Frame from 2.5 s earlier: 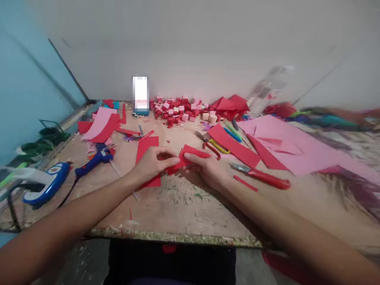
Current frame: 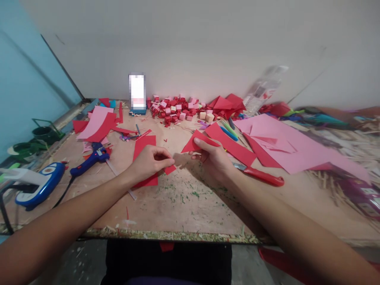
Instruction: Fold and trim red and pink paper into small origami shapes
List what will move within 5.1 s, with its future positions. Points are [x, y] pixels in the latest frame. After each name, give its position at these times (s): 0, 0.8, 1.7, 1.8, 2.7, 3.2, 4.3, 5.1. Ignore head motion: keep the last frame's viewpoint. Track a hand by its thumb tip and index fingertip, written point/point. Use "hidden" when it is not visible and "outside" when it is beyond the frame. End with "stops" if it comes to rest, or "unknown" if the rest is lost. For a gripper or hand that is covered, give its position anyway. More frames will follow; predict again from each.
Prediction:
folded red paper triangle: [199, 143] [183, 147] [223, 102] stops
rectangular red paper sheet: [144, 154] [144, 154] [145, 162] [145, 163] [165, 158] [178, 155] [172, 144] [173, 176]
small red paper rectangle: [169, 169] [169, 169] [169, 169] [169, 169] [176, 164] hidden [171, 168] hidden
left hand: [175, 161]/[172, 165] [177, 156]/[174, 162] [153, 172]/[154, 150] [152, 175]/[155, 149] unknown
right hand: [193, 140]/[197, 142] [190, 143]/[192, 151] [228, 106]/[228, 104] [227, 107]/[226, 105] [180, 150]/[184, 164] [183, 150]/[181, 151] [187, 155]/[172, 143] [178, 156]/[171, 157]

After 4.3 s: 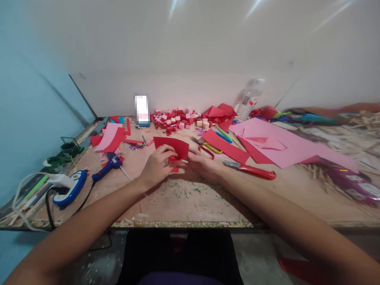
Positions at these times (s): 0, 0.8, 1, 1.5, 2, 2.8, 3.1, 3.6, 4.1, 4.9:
rectangular red paper sheet: [173, 148] [176, 172] [174, 172] [175, 176] [172, 182] [170, 185] [170, 187] [170, 188] [169, 185] [170, 182]
left hand: [179, 160]/[179, 159] [178, 156]/[177, 153] [177, 156]/[175, 150] [179, 158]/[175, 151] [182, 162]/[178, 162] [180, 161]/[179, 168] [181, 162]/[177, 170] [181, 164]/[176, 171] [180, 161]/[178, 167] [180, 162]/[181, 167]
right hand: [185, 155]/[174, 147] [179, 157]/[174, 159] [178, 160]/[172, 157] [177, 164]/[171, 160] [177, 160]/[177, 160] [181, 152]/[183, 158] [182, 151]/[183, 158] [185, 150]/[184, 156] [180, 157]/[184, 163] [180, 156]/[184, 162]

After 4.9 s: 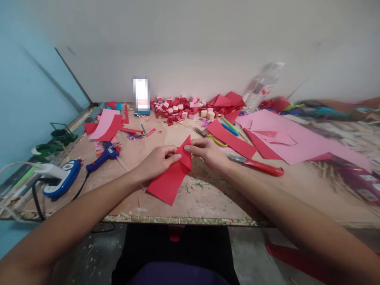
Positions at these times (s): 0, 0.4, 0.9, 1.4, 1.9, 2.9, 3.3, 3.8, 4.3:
rectangular red paper sheet: [172, 177] [171, 174] [173, 174] [171, 177] [166, 170] [169, 189] [169, 191] [169, 192] [168, 180]
left hand: [183, 155]/[184, 160] [178, 147]/[177, 157] [181, 142]/[179, 154] [178, 145]/[174, 154] [172, 140]/[169, 148] [186, 162]/[180, 170] [185, 164]/[171, 169] [185, 163]/[174, 170] [180, 152]/[173, 163]
right hand: [184, 148]/[187, 155] [182, 147]/[184, 155] [181, 146]/[184, 156] [179, 155]/[181, 166] [180, 157]/[182, 168] [183, 155]/[188, 163] [186, 152]/[191, 160] [188, 147]/[192, 157] [184, 153]/[189, 165]

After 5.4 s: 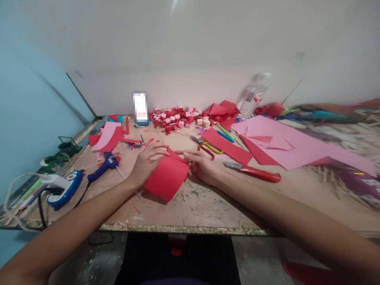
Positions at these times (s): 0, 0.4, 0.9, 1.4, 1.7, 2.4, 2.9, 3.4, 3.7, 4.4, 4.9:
rectangular red paper sheet: [167, 176] [171, 155] [176, 147] [173, 179] [174, 177] [171, 178] [170, 180] [173, 189] [169, 188] [177, 207] [182, 178]
left hand: [166, 157]/[170, 155] [167, 154]/[166, 154] [170, 157]/[170, 157] [172, 159]/[172, 158] [171, 160]/[172, 158] [171, 157]/[172, 160] [170, 159]/[170, 162] [175, 166]/[176, 171] [174, 164]/[173, 171] [181, 176]/[179, 182] [171, 208]/[170, 189]
right hand: [182, 155]/[176, 152] [179, 159]/[176, 158] [180, 159]/[177, 160] [180, 162]/[173, 160] [182, 156]/[177, 156] [178, 161]/[177, 163] [179, 161]/[180, 168] [175, 166]/[177, 174] [175, 166]/[177, 174] [200, 209]/[182, 194] [195, 175]/[195, 185]

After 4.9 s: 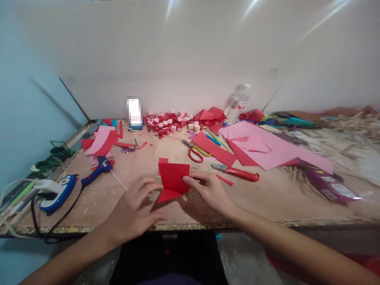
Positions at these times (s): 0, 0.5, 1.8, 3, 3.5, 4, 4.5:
rectangular red paper sheet: [173, 179] [175, 186] [169, 187] stops
red utility knife: [237, 172] [237, 172] [204, 191] [186, 195] [192, 198] [203, 202] [195, 204]
left hand: [162, 206]/[161, 189] [159, 215]/[169, 212] [155, 211]/[163, 207] [157, 213]/[162, 203] stops
right hand: [183, 176]/[184, 185] [178, 171]/[184, 181] [202, 194]/[194, 186] [189, 190]/[178, 188] [195, 193]/[183, 189] [209, 195]/[191, 185] [198, 196]/[183, 188]

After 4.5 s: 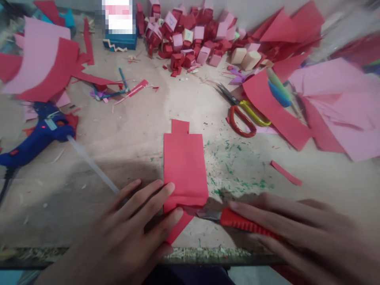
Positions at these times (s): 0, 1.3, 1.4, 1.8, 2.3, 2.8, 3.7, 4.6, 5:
rectangular red paper sheet: [185, 171] [185, 171] [185, 171] [181, 168] [187, 154] [223, 105] [210, 105] [211, 135] [200, 126]
red utility knife: [240, 221] [240, 209] [251, 212] [328, 183] hidden hidden hidden hidden hidden
small red paper triangle: hidden hidden hidden hidden hidden [164, 69] [157, 73] [210, 117] [225, 136]
left hand: [170, 237]/[176, 216] [169, 234]/[176, 215] [168, 235]/[176, 215] [164, 239]/[182, 210] [154, 218]/[167, 209] [164, 55]/[158, 70] [157, 76]/[148, 75] [209, 137]/[192, 146] [211, 155]/[196, 164]
right hand: [265, 226]/[229, 202] [267, 213]/[232, 193] [275, 217]/[238, 195] [331, 189]/[301, 171] [338, 200]/[304, 164] unknown

